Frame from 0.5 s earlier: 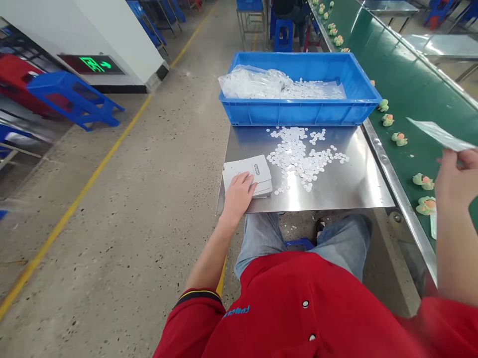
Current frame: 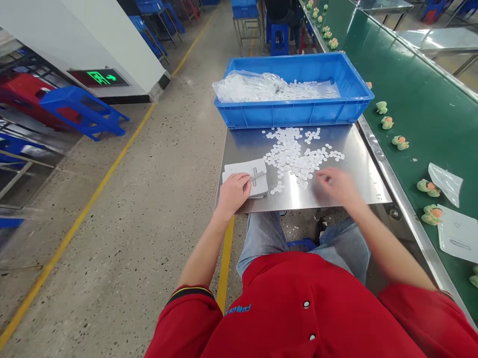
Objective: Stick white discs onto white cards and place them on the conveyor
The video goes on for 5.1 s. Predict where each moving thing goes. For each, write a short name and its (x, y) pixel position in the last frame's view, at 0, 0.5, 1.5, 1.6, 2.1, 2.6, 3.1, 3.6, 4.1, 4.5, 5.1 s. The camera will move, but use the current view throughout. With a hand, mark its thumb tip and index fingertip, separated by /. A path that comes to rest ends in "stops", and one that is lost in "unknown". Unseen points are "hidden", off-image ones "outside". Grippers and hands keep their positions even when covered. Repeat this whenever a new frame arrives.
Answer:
white card: (248, 176) (248, 176) (290, 181) (292, 181) (292, 181) (393, 132) (435, 244) stops
white card: hidden hidden (244, 182) (244, 182) (244, 182) (244, 182) (244, 182) (244, 182) (244, 182) (250, 188) (249, 193)
left hand: (248, 182)/(253, 179) (244, 185)/(246, 184) (279, 185)/(278, 183) (279, 186)/(278, 184) (281, 187)/(280, 187) (289, 183)/(290, 182) (306, 195)/(299, 176) (289, 205)/(291, 189) (255, 193)/(261, 186) (253, 191)/(254, 190) (252, 195)/(253, 192)
right hand: (321, 176)/(318, 177) (286, 176)/(285, 177) (308, 174)/(304, 177) (308, 175)/(302, 179) (304, 184)/(295, 182) (409, 137)/(403, 134) (302, 200)/(296, 196) (287, 204)/(288, 205) (304, 194)/(307, 196) (292, 191)/(294, 192) (267, 189)/(262, 189)

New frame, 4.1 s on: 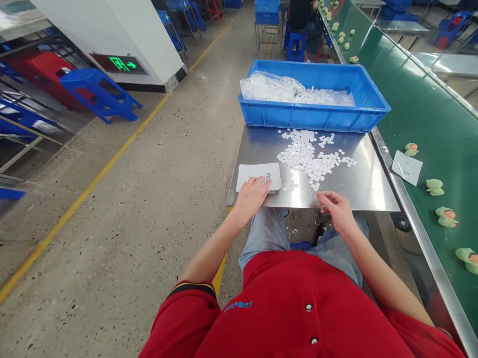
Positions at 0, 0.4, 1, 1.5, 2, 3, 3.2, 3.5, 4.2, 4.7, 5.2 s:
white card: (258, 176) (264, 183) (266, 186) (396, 139) (435, 198) stops
white card: hidden hidden hidden (261, 175) (263, 177) (256, 178) (264, 182) (286, 187) (319, 161) (323, 167) (351, 159)
left hand: (265, 190)/(271, 184) (264, 187)/(264, 186) (264, 190)/(265, 188) (266, 190)/(266, 182) (259, 186)/(259, 186) (250, 190)/(250, 189) (259, 192)/(260, 192) (284, 191)/(288, 196) (299, 170)/(295, 168) (302, 176)/(302, 175) (323, 170)/(320, 169)
right hand: (316, 194)/(317, 197) (305, 190)/(305, 192) (280, 186)/(274, 185) (419, 143)/(413, 144) (368, 164)/(366, 165) (296, 160)/(302, 163) (297, 157)/(304, 160) (285, 177)/(287, 179) (327, 160)/(325, 165) (320, 168)/(314, 173) (341, 167)/(333, 172)

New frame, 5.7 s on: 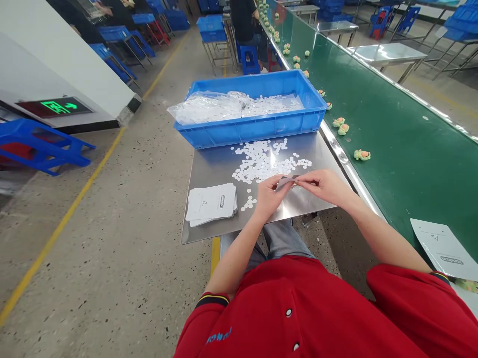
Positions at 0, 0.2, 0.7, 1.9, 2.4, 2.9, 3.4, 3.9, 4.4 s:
white card: (286, 182) (291, 177) (377, 139) (355, 183) stops
white card: (211, 203) (211, 203) (211, 203) (213, 204) (205, 198) (200, 202) (360, 129) (364, 157) (364, 157)
left hand: (293, 182)/(295, 182) (298, 177)/(297, 178) (253, 175)/(251, 170) (213, 211)/(219, 206) (208, 200)/(210, 196) (221, 200)/(222, 195) (225, 217)/(229, 207) (223, 212)/(228, 209) (222, 204)/(223, 203)
right hand: (296, 183)/(290, 186) (300, 178)/(294, 179) (386, 143)/(382, 144) (262, 193)/(263, 191) (241, 184)/(243, 183) (239, 189)/(235, 188) (371, 129)/(369, 136) (258, 189)/(255, 191) (247, 186)/(246, 186)

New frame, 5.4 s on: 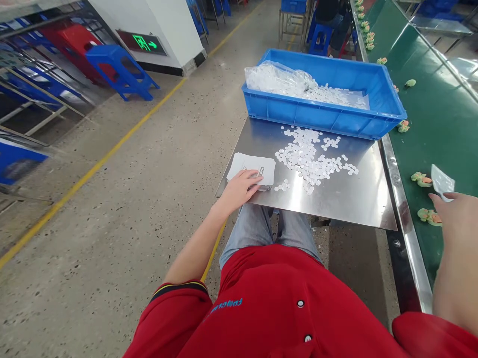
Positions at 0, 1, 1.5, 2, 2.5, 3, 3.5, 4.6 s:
white card: (442, 182) outside stops
white card: (252, 168) (265, 170) (286, 166) (430, 174) (444, 196) (444, 196) (444, 196) hidden
white card: hidden hidden (250, 167) (250, 167) (264, 168) (291, 173) (324, 173) (447, 182)
left hand: (258, 185)/(265, 180) (262, 176)/(262, 176) (281, 178)/(277, 168) (257, 184)/(264, 179) (255, 185)/(260, 183) (271, 183)/(272, 183) (305, 174)/(307, 175) (308, 174)/(302, 160)
right hand: (432, 182)/(430, 192) (297, 163)/(293, 166) (301, 171)/(294, 171) (415, 177)/(414, 184) (345, 162)/(343, 162) (339, 155)/(338, 155) (318, 161)/(315, 164) (419, 179)/(418, 186)

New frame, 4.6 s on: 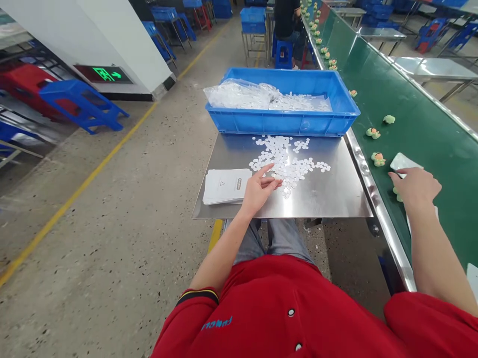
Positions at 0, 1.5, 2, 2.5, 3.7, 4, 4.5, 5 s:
white card: (404, 164) (429, 213) (429, 213) (429, 213) (429, 213) (429, 213) (429, 213) hidden
white card: (227, 185) (244, 187) (394, 159) (444, 225) stops
white card: hidden (224, 183) (224, 183) (232, 181) (264, 180) (309, 155) (440, 178) (440, 178)
left hand: (282, 179)/(276, 166) (251, 193)/(249, 186) (232, 198)/(238, 194) (230, 193)/(230, 192) (265, 185)/(263, 183) (260, 191)/(254, 175) (228, 197)/(233, 194) (227, 197)/(232, 195)
right hand: (384, 165)/(385, 171) (263, 188)/(255, 188) (401, 164)/(401, 167) (312, 159)/(312, 160) (280, 176)/(275, 178) (315, 158)/(309, 160) (370, 168)/(369, 171) (312, 162)/(310, 161)

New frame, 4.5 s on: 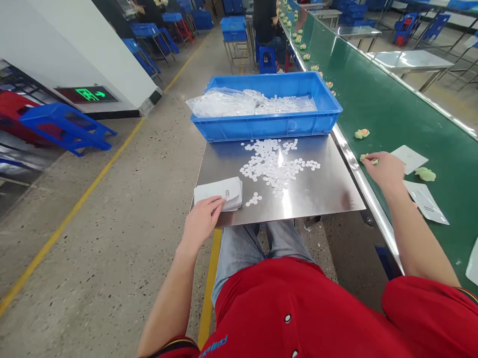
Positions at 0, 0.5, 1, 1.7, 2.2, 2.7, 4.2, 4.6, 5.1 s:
white card: (217, 193) (223, 194) (251, 183) (264, 172) (271, 171) (374, 153) (388, 186) stops
left hand: (222, 206)/(227, 203) (221, 206)/(226, 203) (249, 190)/(250, 191) (259, 181)/(259, 180) (266, 183)/(264, 176) (273, 180)/(273, 177) (294, 171)/(294, 163) (291, 163)/(295, 168) (283, 174)/(283, 174)
right hand: (359, 163)/(359, 166) (304, 162)/(301, 162) (288, 158)/(288, 156) (290, 157)/(289, 157) (283, 173)/(277, 174) (364, 164)/(365, 166) (299, 166)/(297, 167) (302, 164)/(298, 166) (288, 173)/(285, 172)

